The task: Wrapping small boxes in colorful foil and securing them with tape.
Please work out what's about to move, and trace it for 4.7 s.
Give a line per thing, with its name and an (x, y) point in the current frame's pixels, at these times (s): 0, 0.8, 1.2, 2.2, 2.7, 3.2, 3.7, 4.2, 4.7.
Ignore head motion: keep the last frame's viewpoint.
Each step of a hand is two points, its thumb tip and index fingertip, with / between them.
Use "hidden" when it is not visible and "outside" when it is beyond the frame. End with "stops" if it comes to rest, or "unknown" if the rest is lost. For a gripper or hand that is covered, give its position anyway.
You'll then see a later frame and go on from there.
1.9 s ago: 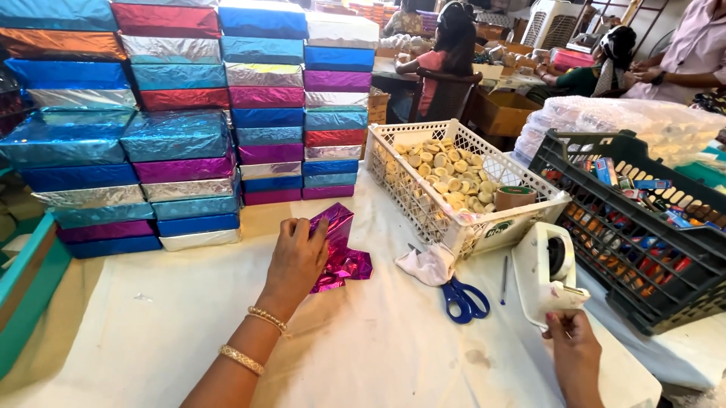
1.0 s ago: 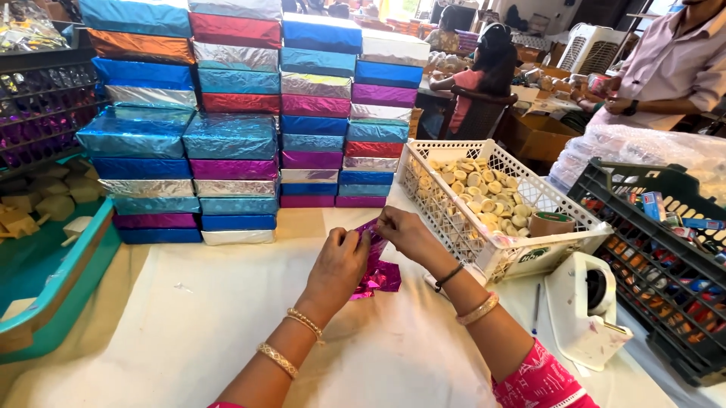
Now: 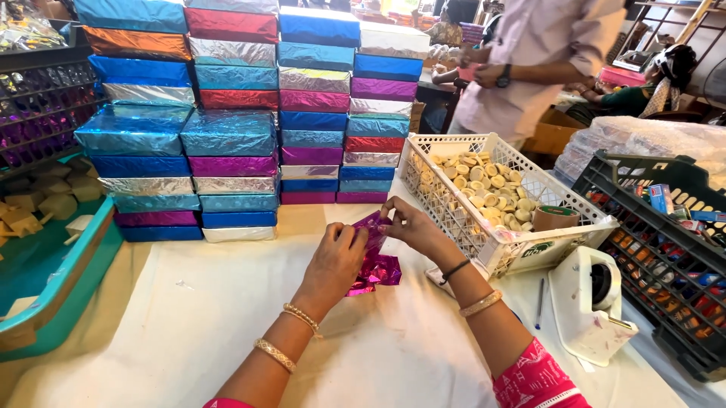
left hand: (359, 253)/(363, 231) (358, 251)/(361, 231) (358, 251)/(359, 233) (362, 250)/(362, 226) (364, 249)/(362, 226) (363, 249)/(361, 225) (363, 249)/(361, 226) (351, 251)/(349, 228) (363, 252)/(363, 228)
right hand: (380, 231)/(385, 219) (396, 231)/(389, 206) (526, 288)/(529, 266) (627, 313)/(627, 312) (625, 309)/(620, 313) (633, 317)/(631, 316) (628, 339)/(632, 337) (648, 330)/(635, 331) (653, 323)/(649, 331)

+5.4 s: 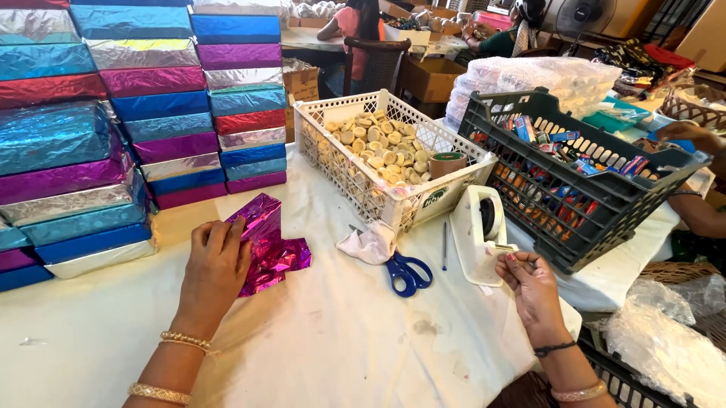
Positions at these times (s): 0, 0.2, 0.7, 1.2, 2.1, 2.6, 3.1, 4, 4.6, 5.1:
left hand: (249, 246)/(242, 220) (250, 245)/(243, 219) (250, 246)/(243, 219) (249, 245)/(242, 219) (252, 247)/(243, 225) (251, 246)/(241, 227) (250, 246)/(240, 228) (254, 250)/(246, 234) stops
right hand: (514, 258)/(516, 255) (513, 259)/(512, 256) (514, 258)/(513, 255) (512, 259)/(509, 256) (518, 262)/(517, 261) (518, 262)/(516, 261) (513, 266)/(511, 265) (261, 217)/(265, 218) (254, 212)/(255, 209) (250, 221)/(253, 214)

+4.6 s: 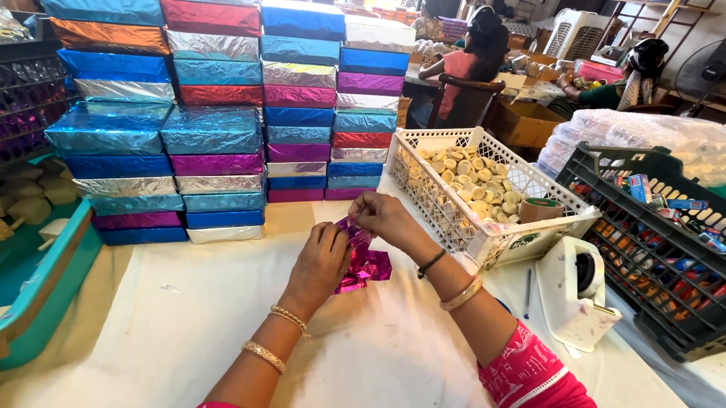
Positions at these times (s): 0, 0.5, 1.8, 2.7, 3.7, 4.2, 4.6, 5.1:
box wrapped in magenta foil: (356, 249) (357, 252) (342, 224) (360, 218) (359, 238) (365, 241) (369, 239) (363, 244)
left hand: (349, 252)/(345, 238) (351, 253)/(347, 237) (324, 224)/(315, 204) (349, 243)/(312, 218) (363, 236)/(336, 209) (363, 237)/(341, 215) (358, 234)/(345, 218) (349, 226)/(342, 229)
right hand: (354, 218)/(354, 216) (348, 225)/(351, 220) (354, 279)/(346, 286) (383, 232)/(374, 203) (373, 246)/(364, 212) (391, 216)/(394, 192) (391, 204)/(399, 192) (372, 245)/(365, 236)

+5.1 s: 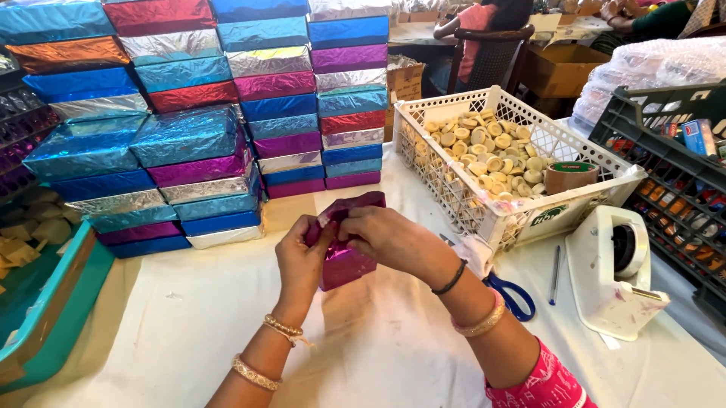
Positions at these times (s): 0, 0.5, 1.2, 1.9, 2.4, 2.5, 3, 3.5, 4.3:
box wrapped in magenta foil: (346, 245) (342, 242) (343, 236) (345, 228) (347, 230) (347, 230) (344, 230) (347, 234) (346, 236)
left hand: (332, 226)/(326, 229) (317, 216)/(299, 210) (335, 242)/(331, 243) (355, 261)/(348, 230) (357, 263)/(349, 225) (357, 263)/(350, 225) (356, 265)/(351, 219) (352, 266)/(345, 217) (351, 262)/(345, 227)
right hand: (352, 247)/(345, 237) (340, 237)/(337, 223) (343, 229)/(337, 221) (366, 192)/(365, 179) (362, 215)/(367, 184) (362, 208)/(366, 183) (363, 215)/(366, 182) (360, 220)/(355, 192) (376, 203)/(372, 187)

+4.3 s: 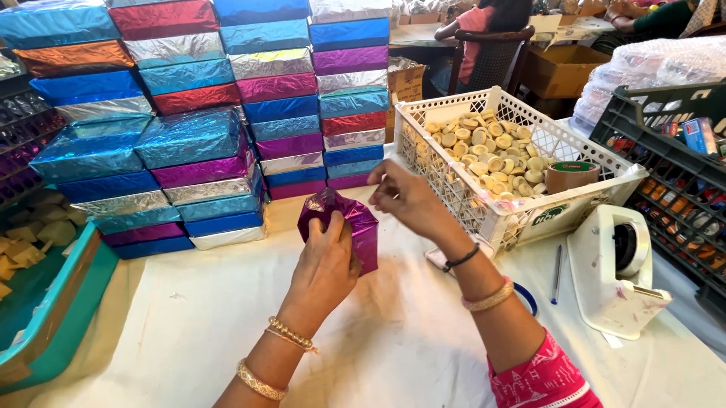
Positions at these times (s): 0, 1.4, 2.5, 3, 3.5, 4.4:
left hand: (351, 260)/(345, 225) (321, 225)/(315, 225) (331, 242)/(337, 225) (316, 220)/(312, 195) (329, 219)/(325, 201) (336, 218)/(326, 208)
right hand: (376, 201)/(372, 185) (363, 230)/(339, 216) (361, 215)/(360, 192) (354, 213)/(345, 193) (352, 212)/(347, 197) (348, 201)/(348, 195)

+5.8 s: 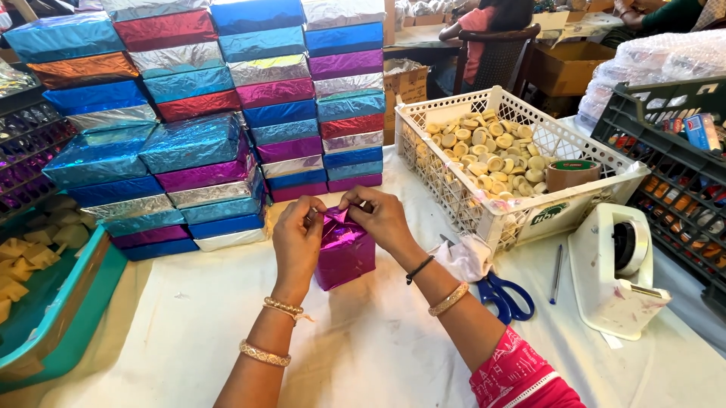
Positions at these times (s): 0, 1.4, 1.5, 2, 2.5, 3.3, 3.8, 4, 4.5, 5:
box wrapped in magenta foil: (343, 248) (342, 253) (342, 253) (342, 251) (344, 250) (329, 240) stops
left hand: (321, 214)/(321, 210) (325, 237)/(327, 230) (324, 237)/(326, 233) (317, 247)/(322, 240) (340, 248)/(345, 220) (328, 242)/(329, 214) (320, 252)/(324, 219) stops
right hand: (349, 211)/(343, 205) (356, 227)/(349, 223) (358, 231)/(351, 224) (361, 235)/(353, 228) (360, 226)/(355, 218) (348, 225)/(339, 205) (363, 197)/(359, 177) (401, 197)/(404, 177) (680, 269)/(690, 266) (652, 270)/(655, 275)

